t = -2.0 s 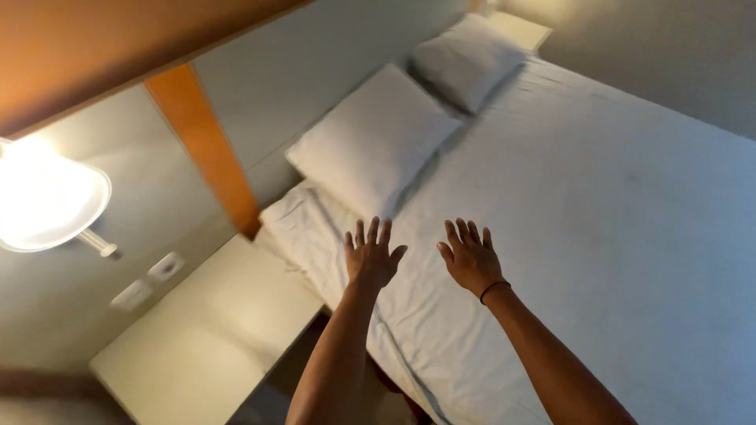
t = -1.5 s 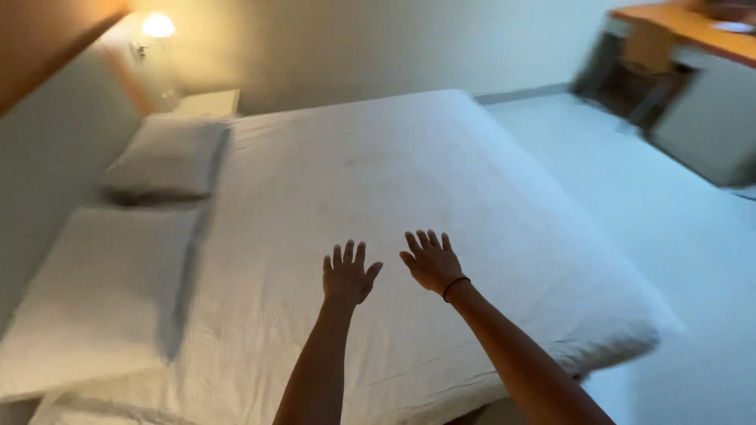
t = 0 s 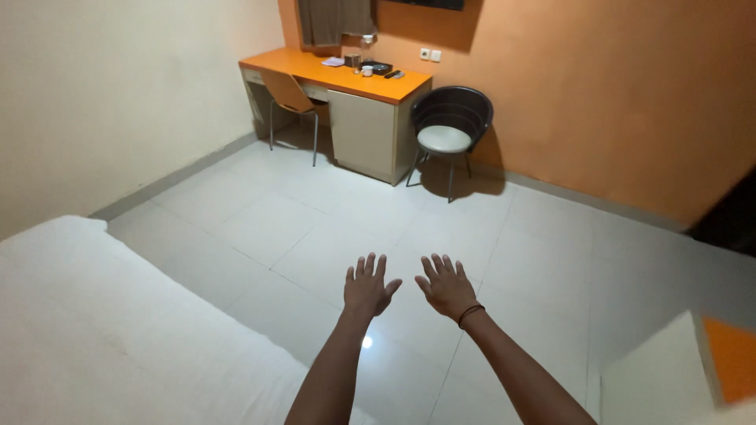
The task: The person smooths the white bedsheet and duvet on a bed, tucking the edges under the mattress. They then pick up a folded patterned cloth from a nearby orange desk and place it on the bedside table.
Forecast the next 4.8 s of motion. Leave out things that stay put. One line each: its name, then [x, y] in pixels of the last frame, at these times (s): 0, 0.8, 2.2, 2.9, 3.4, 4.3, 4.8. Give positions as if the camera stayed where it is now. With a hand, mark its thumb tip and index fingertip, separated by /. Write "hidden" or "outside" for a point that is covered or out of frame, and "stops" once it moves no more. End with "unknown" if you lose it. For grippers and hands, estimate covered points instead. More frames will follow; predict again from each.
folded pink and white checked cloth: [333, 61] [333, 61] [333, 61] [333, 61] [333, 61] [333, 61] [325, 141]
left hand: [400, 280]/[382, 255] [377, 175]/[361, 166] [317, 119]/[306, 113] [308, 106]/[296, 101] [310, 105]/[301, 101] [314, 142]/[306, 134] [319, 154]/[311, 147]
right hand: [418, 280]/[425, 258] [392, 178]/[394, 168] [327, 121]/[329, 114] [318, 107]/[319, 101] [320, 106]/[321, 100] [322, 135]/[318, 126] [324, 149]/[326, 147]

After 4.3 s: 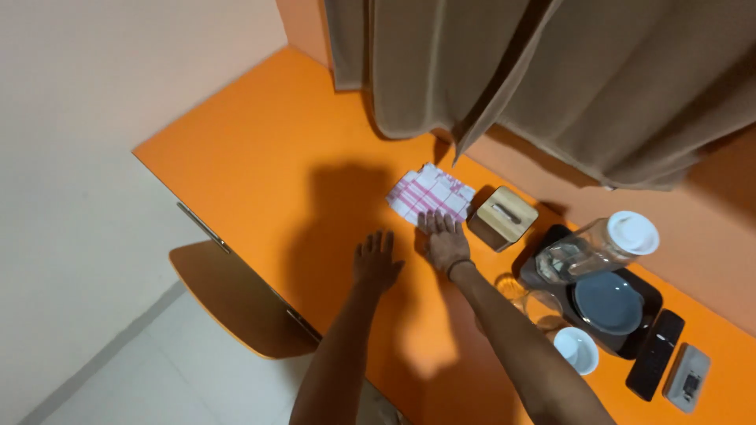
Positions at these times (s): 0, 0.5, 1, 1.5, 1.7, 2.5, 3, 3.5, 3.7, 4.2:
folded pink and white checked cloth: [430, 196] [433, 235] [391, 231] [189, 238] [85, 240] outside hidden hidden hidden hidden
left hand: [402, 263]/[388, 231] [407, 293]/[393, 262] [364, 261]/[362, 229] [165, 253]/[157, 242] [64, 269]/[58, 250] outside unknown
right hand: [426, 247]/[425, 213] [423, 266]/[432, 250] [390, 262]/[397, 236] [202, 221]/[187, 206] [105, 229]/[64, 209] outside unknown

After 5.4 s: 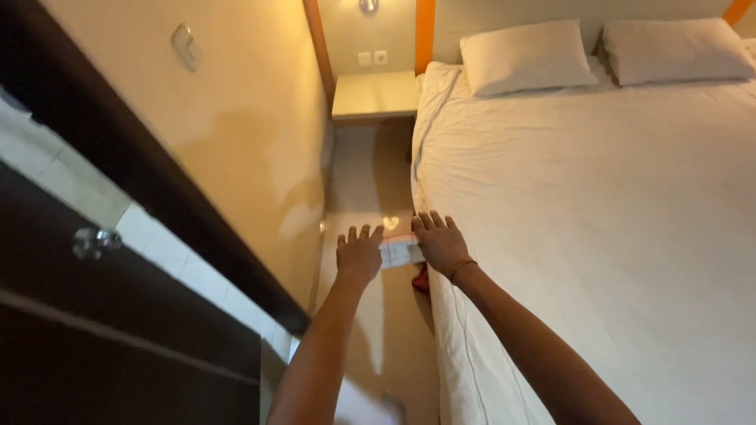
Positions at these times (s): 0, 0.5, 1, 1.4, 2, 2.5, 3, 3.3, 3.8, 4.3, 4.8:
folded pink and white checked cloth: [399, 249] [354, 160] [348, 127] [354, 108] [362, 82] [364, 75] [357, 78] [359, 97] [360, 102] [357, 94] [353, 89]
left hand: [375, 250]/[378, 226] [333, 155]/[340, 139] [332, 123]/[336, 109] [337, 102]/[343, 94] [348, 80]/[350, 81] [353, 76]/[354, 75] [348, 83]/[349, 79] [351, 105]/[351, 101] [360, 114]/[357, 100] [360, 103]/[354, 91] [353, 95]/[351, 88]
right hand: [422, 240]/[417, 218] [375, 153]/[369, 134] [362, 123]/[362, 108] [366, 106]/[366, 93] [373, 80]/[372, 75] [373, 72]/[372, 67] [365, 73]/[364, 69] [368, 99]/[365, 95] [364, 116]/[363, 99] [359, 108]/[361, 92] [353, 98]/[357, 88]

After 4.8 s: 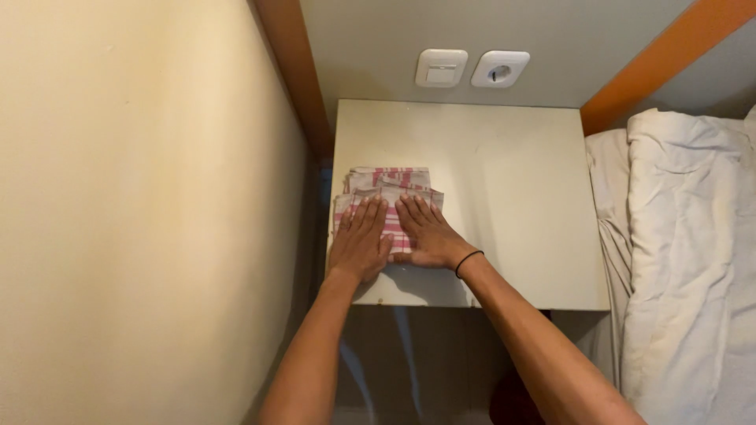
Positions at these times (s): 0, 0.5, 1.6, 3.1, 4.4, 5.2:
folded pink and white checked cloth: [389, 213] [389, 166] [387, 197] [389, 128] [385, 119] [392, 188]
left hand: [390, 237]/[382, 201] [391, 186]/[384, 156] [390, 218]/[382, 188] [392, 144]/[386, 118] [386, 141]/[383, 116] [392, 211]/[386, 181]
right hand: [389, 258]/[399, 201] [397, 181]/[400, 154] [395, 210]/[394, 185] [394, 139]/[397, 116] [390, 134]/[394, 114] [397, 205]/[402, 180]

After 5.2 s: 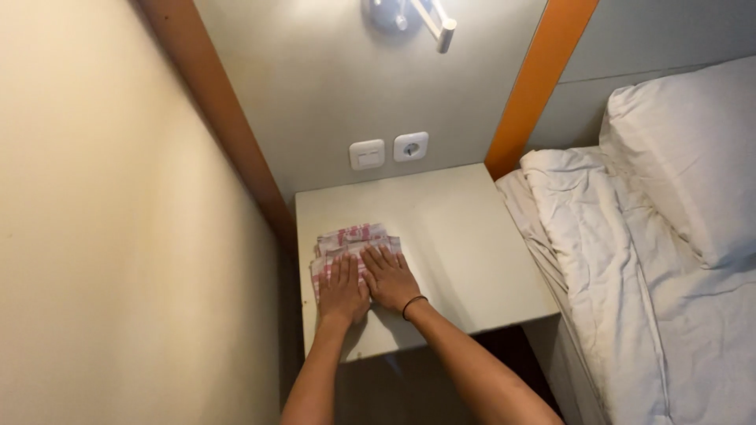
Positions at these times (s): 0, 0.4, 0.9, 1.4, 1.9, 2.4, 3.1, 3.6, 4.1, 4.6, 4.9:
folded pink and white checked cloth: [357, 260] [358, 248] [363, 231] [363, 238] [365, 237] [371, 226] [390, 240] [396, 240] [396, 217] [396, 199] [399, 210]
left hand: [362, 282]/[351, 256] [364, 271]/[353, 245] [367, 249]/[358, 228] [369, 258]/[358, 235] [369, 257]/[360, 234] [375, 244]/[366, 223] [395, 258]/[386, 235] [400, 258]/[391, 235] [399, 234]/[390, 213] [400, 217]/[392, 198] [403, 226]/[396, 207]
right hand: [364, 274]/[364, 251] [366, 262]/[367, 238] [369, 242]/[371, 222] [371, 249]/[373, 229] [372, 248]/[374, 227] [378, 237]/[380, 217] [398, 250]/[402, 230] [403, 250]/[406, 228] [402, 227]/[404, 207] [402, 210]/[404, 193] [405, 221]/[408, 203]

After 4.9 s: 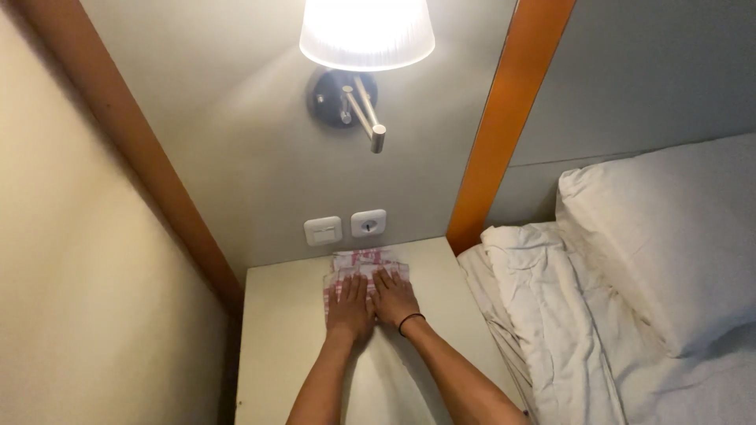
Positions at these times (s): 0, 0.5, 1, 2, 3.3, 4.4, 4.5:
folded pink and white checked cloth: [366, 281] [375, 296] [380, 286] [385, 264] [414, 273] [421, 269] [423, 274]
left hand: [370, 299]/[363, 277] [380, 315]/[373, 291] [385, 305]/[376, 282] [389, 277]/[381, 259] [418, 288]/[412, 267] [425, 283]/[419, 265] [426, 289]/[420, 270]
right hand: [372, 293]/[376, 272] [383, 309]/[387, 287] [387, 298]/[391, 276] [392, 274]/[396, 256] [420, 288]/[425, 269] [427, 283]/[431, 265] [430, 290]/[434, 270]

